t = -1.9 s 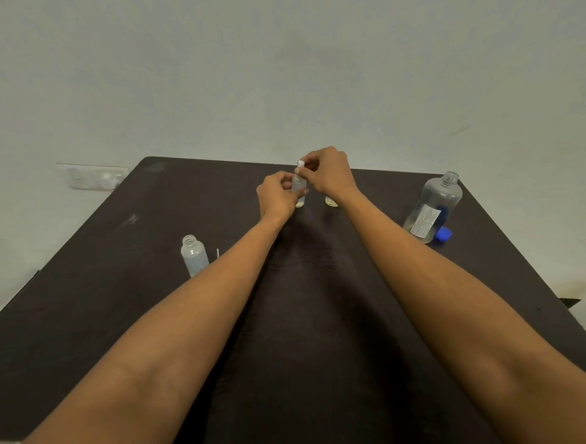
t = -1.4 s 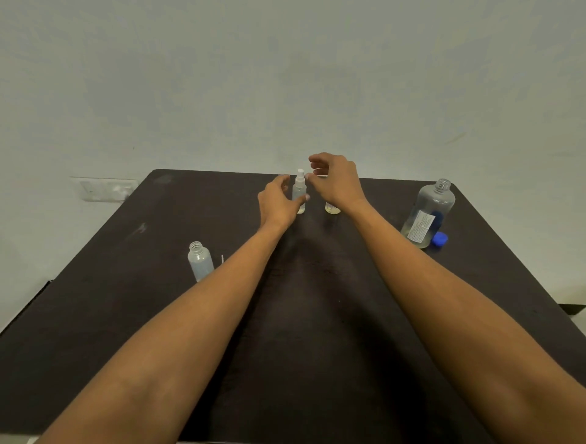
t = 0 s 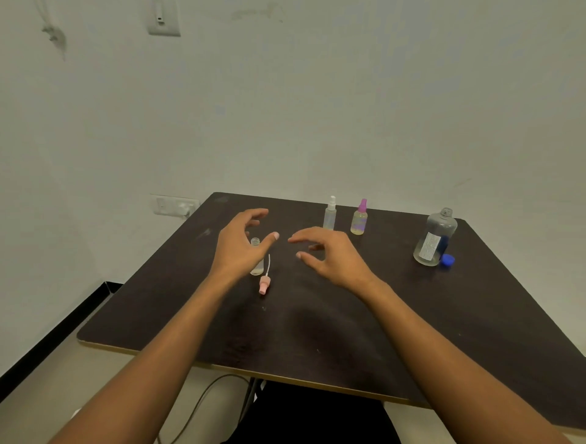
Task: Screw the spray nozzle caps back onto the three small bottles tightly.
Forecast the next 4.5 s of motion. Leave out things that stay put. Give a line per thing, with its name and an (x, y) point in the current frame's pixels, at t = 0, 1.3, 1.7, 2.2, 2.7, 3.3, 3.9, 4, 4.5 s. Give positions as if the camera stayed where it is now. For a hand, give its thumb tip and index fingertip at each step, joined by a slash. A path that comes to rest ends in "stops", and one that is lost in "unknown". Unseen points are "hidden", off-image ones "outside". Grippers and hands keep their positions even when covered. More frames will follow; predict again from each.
small clear bottle for pink nozzle: (256, 258) (293, 246) (324, 246) (330, 248) (328, 247) (332, 248) stops
pink spray nozzle cap: (265, 284) (325, 200) (353, 171) (340, 202) (335, 217) (338, 216) (340, 217) stops
left hand: (275, 233)/(266, 210) (301, 248)/(294, 231) (333, 248)/(324, 229) (339, 249)/(330, 229) (338, 245)/(329, 227) (341, 245)/(333, 227) (342, 247)/(335, 227) stops
right hand: (299, 254)/(290, 238) (325, 199)/(325, 189) (350, 181)/(353, 165) (338, 210)/(340, 195) (334, 226)/(335, 210) (335, 223)/(331, 209) (330, 225)/(339, 219) (328, 224)/(338, 216) (331, 226)/(332, 215)

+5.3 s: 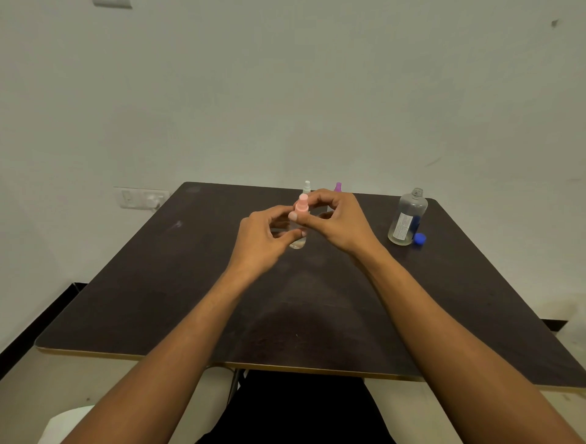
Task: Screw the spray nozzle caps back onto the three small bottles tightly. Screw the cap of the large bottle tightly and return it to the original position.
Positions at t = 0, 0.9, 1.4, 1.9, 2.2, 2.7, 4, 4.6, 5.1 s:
small clear bottle for pink nozzle: (298, 231) (272, 200) (277, 201) stops
pink spray nozzle cap: (302, 204) (275, 179) (279, 183) (276, 184) (276, 183) hidden (277, 184) stops
large clear labeled bottle: (407, 218) (407, 218) (407, 218) (407, 218) (407, 218) (407, 218) (408, 217) (405, 212) (377, 210)
blue bottle cap: (419, 239) (419, 239) (419, 239) (419, 239) (419, 239) (419, 239) (419, 238) (425, 223) (416, 169)
left hand: (304, 231)/(298, 209) (280, 200)/(270, 188) (282, 200)/(274, 191) (275, 200)/(274, 193) (278, 199)/(270, 187) (309, 196)/(300, 181) (424, 227)/(402, 202) (419, 218)/(398, 197) (393, 216)/(369, 191)
right hand: (294, 213)/(297, 207) (270, 183)/(274, 181) (277, 185)/(280, 184) (274, 185)/(276, 194) (276, 189)/(282, 186) (336, 197)/(342, 178) (419, 242)/(427, 226) (419, 228)/(421, 216) (405, 177)/(421, 165)

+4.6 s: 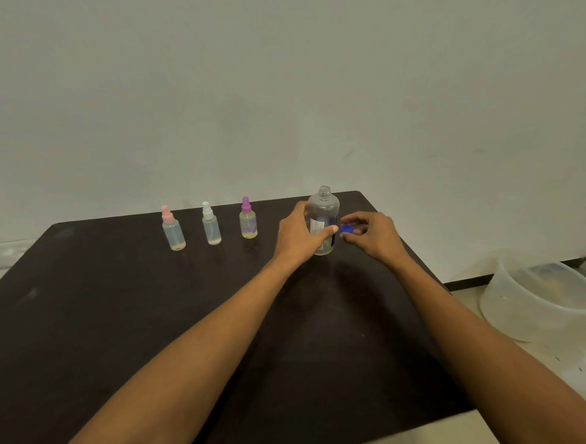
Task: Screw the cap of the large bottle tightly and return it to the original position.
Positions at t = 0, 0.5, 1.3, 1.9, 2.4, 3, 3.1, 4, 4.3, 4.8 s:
large clear labeled bottle: (322, 222) (283, 232) (273, 246) (273, 246) (274, 248) (276, 248) (275, 248) (272, 237) (277, 233) (297, 225)
blue bottle cap: (346, 229) (309, 183) (275, 205) (275, 208) (279, 210) (276, 197) (274, 202) (262, 187) (273, 180) (297, 181)
left hand: (336, 228)/(311, 205) (299, 240)/(269, 210) (290, 255)/(258, 217) (292, 255)/(257, 213) (292, 256)/(259, 214) (293, 254)/(261, 218) (290, 253)/(259, 217) (287, 243)/(255, 208) (294, 240)/(266, 203) (313, 232)/(291, 203)
right hand: (342, 235)/(342, 221) (299, 194)/(316, 175) (283, 208)/(259, 200) (244, 204)/(274, 198) (254, 211)/(284, 210) (261, 207)/(275, 202) (245, 202)/(277, 199) (237, 199)/(265, 177) (273, 224)/(280, 189) (297, 217)/(304, 188)

